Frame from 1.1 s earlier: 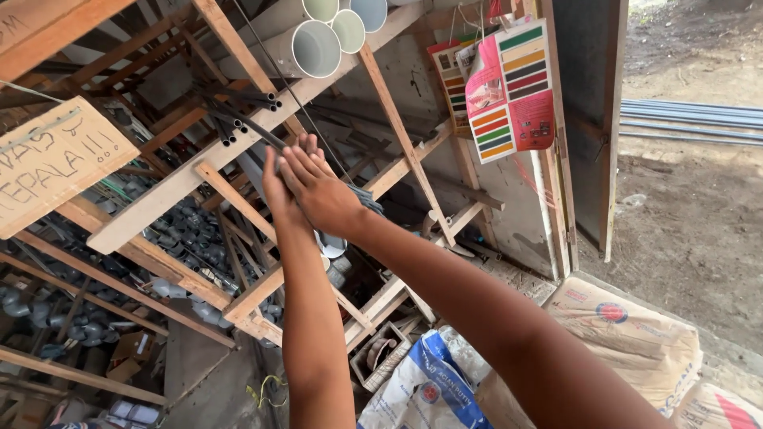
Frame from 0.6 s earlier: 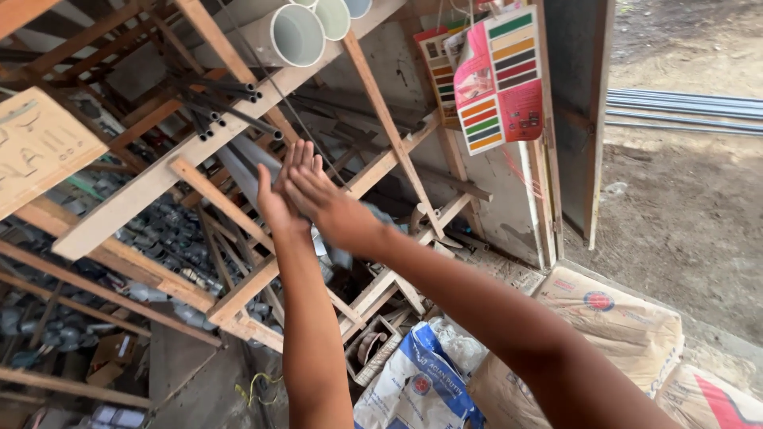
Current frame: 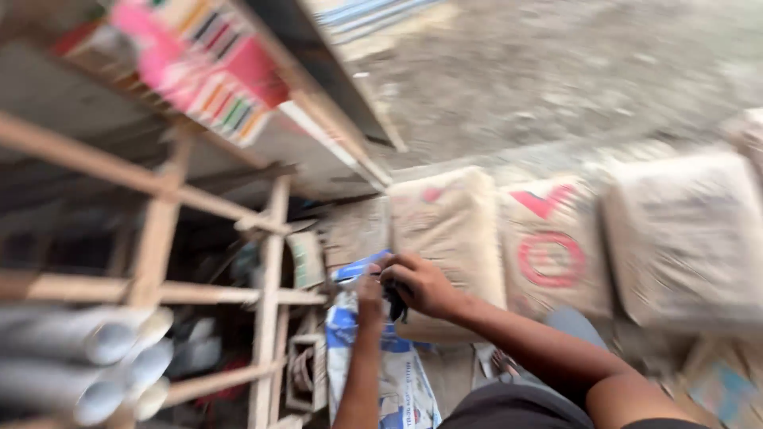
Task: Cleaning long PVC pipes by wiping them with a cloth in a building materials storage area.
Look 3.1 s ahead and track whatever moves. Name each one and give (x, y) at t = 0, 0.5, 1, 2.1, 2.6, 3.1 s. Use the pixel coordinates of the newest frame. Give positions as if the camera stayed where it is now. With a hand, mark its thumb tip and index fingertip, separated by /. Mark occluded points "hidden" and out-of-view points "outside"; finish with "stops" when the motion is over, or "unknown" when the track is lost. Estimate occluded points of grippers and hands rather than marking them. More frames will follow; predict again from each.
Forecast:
dark grey cloth: (395, 298) (524, 182) outside outside outside outside
left hand: (378, 279)/(379, 268) (494, 214)/(506, 213) (528, 99)/(531, 102) outside outside outside
right hand: (395, 280)/(383, 281) (512, 201)/(510, 174) (597, 69)/(583, 36) outside outside outside

